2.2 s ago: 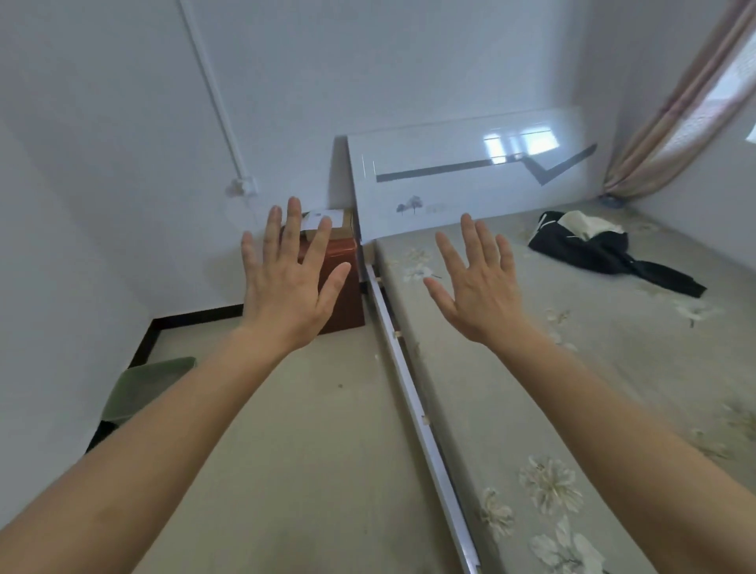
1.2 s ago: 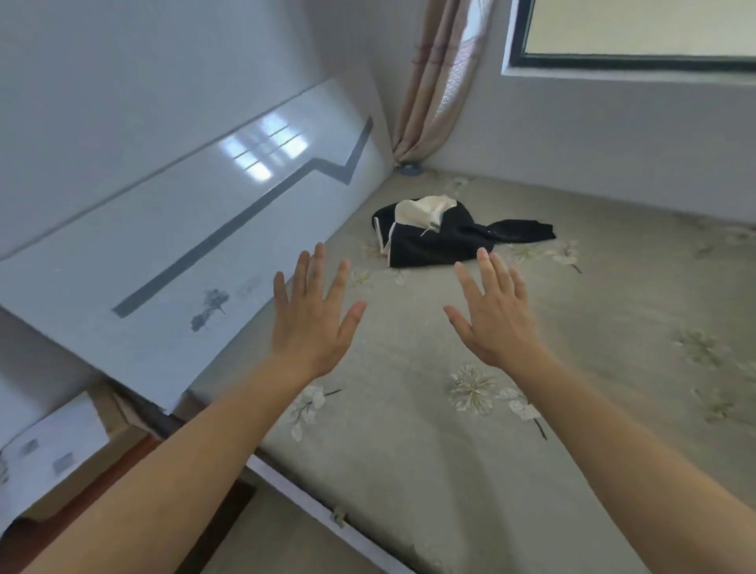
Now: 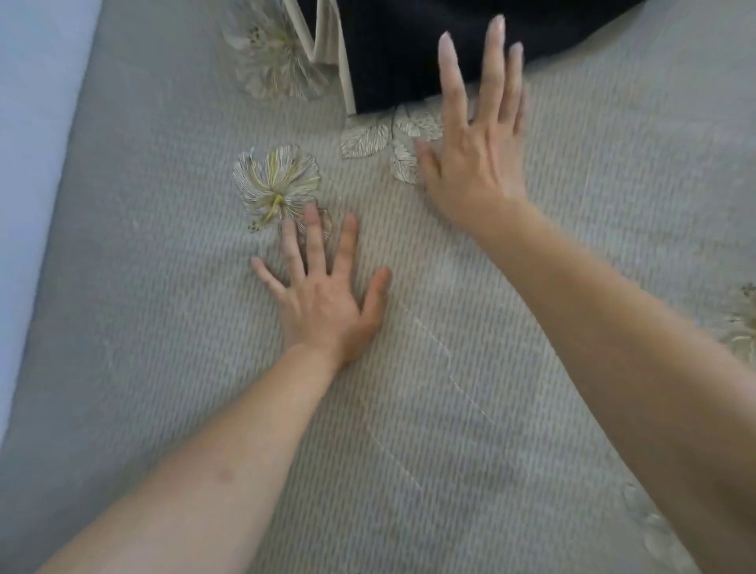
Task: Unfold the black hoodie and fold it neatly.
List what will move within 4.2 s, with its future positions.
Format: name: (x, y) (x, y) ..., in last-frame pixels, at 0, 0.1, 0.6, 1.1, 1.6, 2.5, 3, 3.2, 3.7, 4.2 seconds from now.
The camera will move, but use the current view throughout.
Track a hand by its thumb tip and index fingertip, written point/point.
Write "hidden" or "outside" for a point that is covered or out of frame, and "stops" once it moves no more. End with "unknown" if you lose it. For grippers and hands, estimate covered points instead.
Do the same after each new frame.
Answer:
black hoodie with cream hood: (425, 30) (425, 30) (498, 26) (543, 367) outside outside outside outside outside hidden
left hand: (379, 267)/(346, 219) (380, 268)/(346, 219) (381, 270)/(341, 221) (333, 297)/(320, 258) (323, 555)/(307, 511) outside/(515, 563) outside/(477, 549) outside outside unknown
right hand: (427, 139)/(451, 52) (423, 90)/(450, 8) (469, 94)/(475, 55) (474, 417)/(489, 389) outside outside outside outside outside unknown

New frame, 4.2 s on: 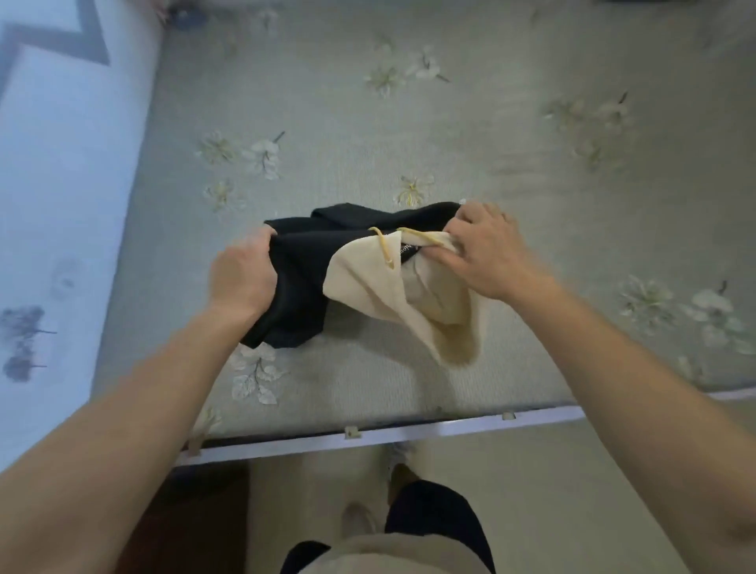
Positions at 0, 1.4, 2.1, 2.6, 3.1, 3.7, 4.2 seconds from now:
black hoodie with cream hood: (343, 260) (452, 290) outside (392, 206) (387, 226) (392, 237) (388, 231)
left hand: (257, 251)/(266, 237) (299, 102)/(300, 103) outside (316, 313)/(327, 304) (361, 300)/(340, 283) (369, 326)/(343, 287) (314, 265)/(295, 274)
right hand: (427, 246)/(450, 244) (625, 167)/(681, 143) outside (470, 308)/(457, 291) (421, 273)/(434, 268) (410, 296)/(431, 266) (397, 296)/(428, 269)

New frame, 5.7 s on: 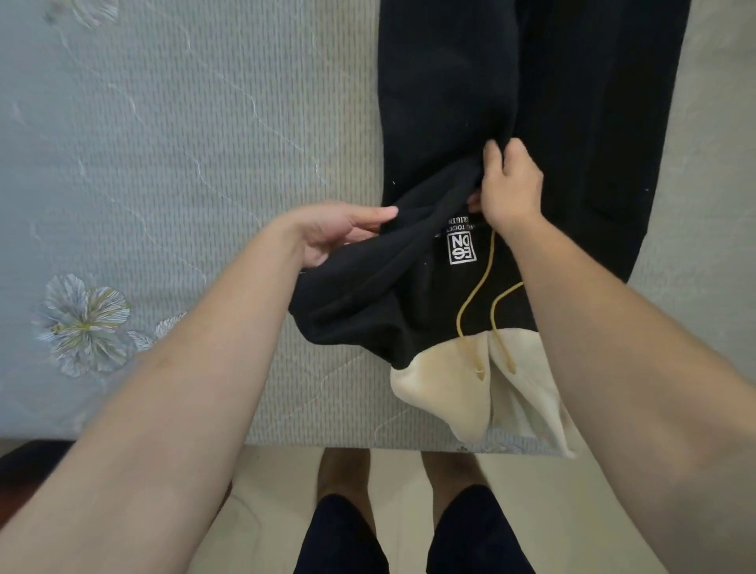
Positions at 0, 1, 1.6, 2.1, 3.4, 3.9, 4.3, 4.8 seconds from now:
black hoodie with cream hood: (502, 166) (522, 226) (535, 229) (507, 221) (384, 170) (353, 148) (316, 159) (330, 163)
left hand: (397, 220)/(398, 246) (425, 256)/(435, 260) (445, 289)/(382, 299) (311, 252)/(261, 260) (175, 231)/(131, 195) (197, 176)/(200, 176) (36, 271)/outside outside
right hand: (493, 140)/(491, 164) (502, 308)/(526, 260) (558, 293)/(557, 257) (465, 327)/(489, 306) (286, 191)/(315, 177) outside (171, 283)/(153, 251) (207, 310)/(198, 284)

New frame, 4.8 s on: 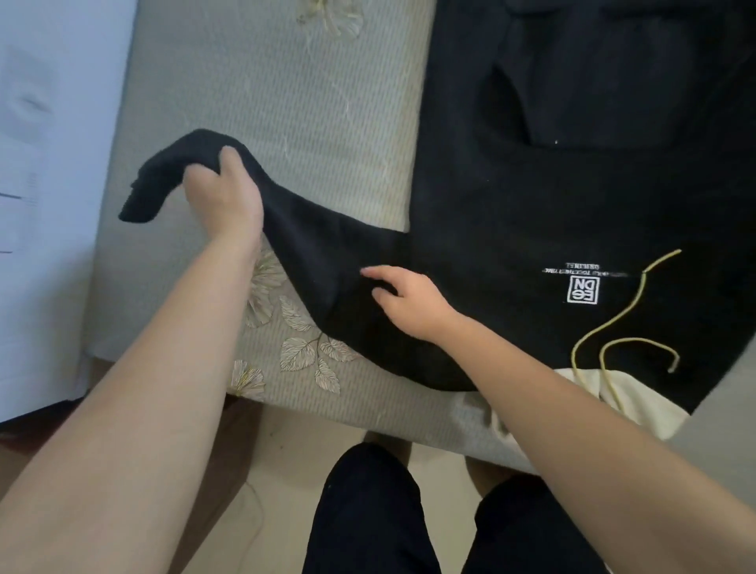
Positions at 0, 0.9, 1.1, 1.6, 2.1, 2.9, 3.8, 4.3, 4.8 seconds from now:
black hoodie with cream hood: (555, 195) (621, 213) (617, 200) (667, 213) (674, 217) (699, 218) (615, 220) (582, 190) (581, 224)
left hand: (222, 154)/(211, 158) (540, 306)/(525, 270) (613, 293)/(611, 247) (695, 333)/(700, 270) (695, 333)/(701, 269) (731, 370)/outside (652, 204)/(650, 169) (565, 125)/(548, 148) (573, 189)/(526, 179)
right hand: (375, 291)/(364, 266) (674, 287)/(665, 280) outside outside outside outside (544, 294)/(583, 227) (544, 298)/(590, 224) (641, 329)/(657, 300)

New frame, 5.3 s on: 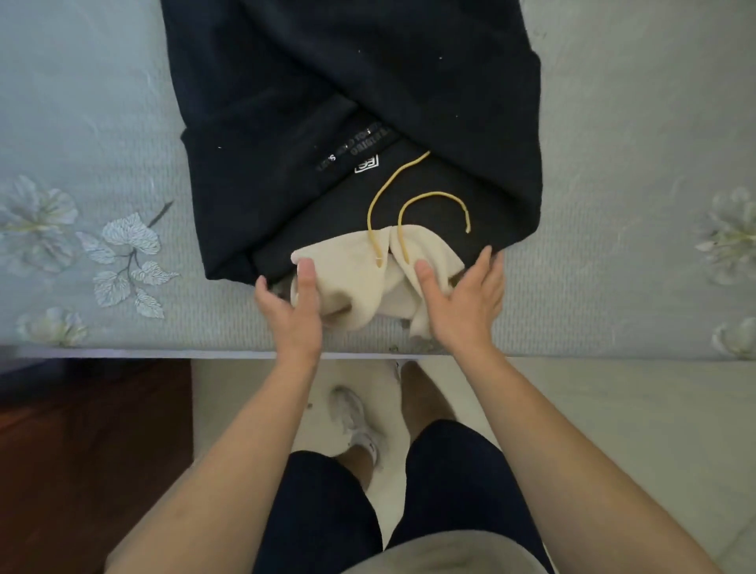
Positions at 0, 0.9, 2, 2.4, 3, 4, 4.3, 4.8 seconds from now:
black hoodie with cream hood: (366, 107) (350, 197) (355, 100) (349, 180) (355, 287) (366, 191) (365, 197) (365, 197)
left hand: (310, 260)/(269, 272) (324, 375)/(327, 373) (310, 281)/(305, 220) (296, 353)/(299, 339) (264, 266)/(279, 263) (265, 117)/(256, 100) (269, 114)/(257, 100) (404, 230)/(392, 187)
right hand: (422, 262)/(488, 248) (436, 346)/(419, 350) (434, 258)/(413, 208) (425, 329)/(423, 325) (439, 276)/(437, 284) (435, 96)/(443, 45) (343, 240)/(348, 194) (494, 207)/(538, 180)

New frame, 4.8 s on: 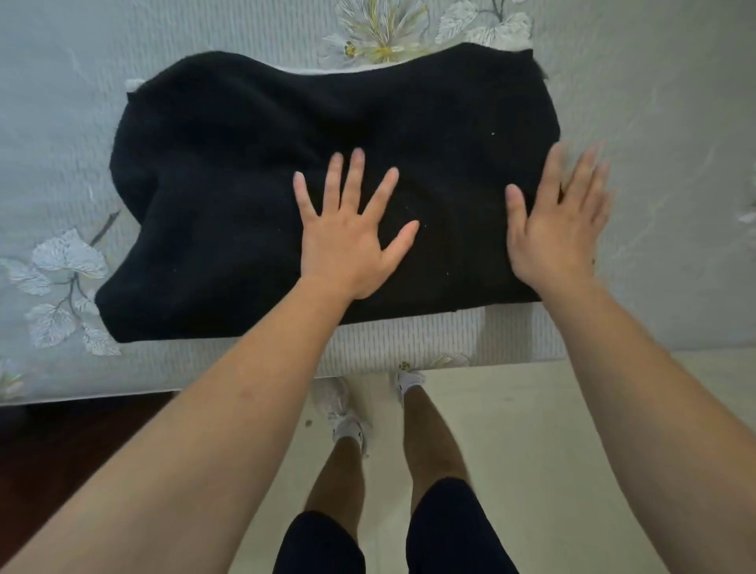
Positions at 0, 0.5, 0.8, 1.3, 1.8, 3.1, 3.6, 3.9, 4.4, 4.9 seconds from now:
black hoodie with cream hood: (343, 195) (369, 189) (363, 189) (246, 180) (248, 189) (250, 202) (290, 235) (473, 41) hidden hidden
left hand: (408, 225)/(388, 173) (410, 221)/(387, 165) (405, 214)/(390, 168) (38, 239)/(116, 240) (122, 253)/(143, 276) (190, 184)/(78, 190) (231, 219)/(108, 171) unknown
right hand: (513, 188)/(562, 153) (550, 183)/(526, 188) (528, 166)/(497, 159) (86, 240)/(138, 141) (154, 246)/(156, 203) (254, 176)/(344, 160) (301, 217)/(384, 133) unknown

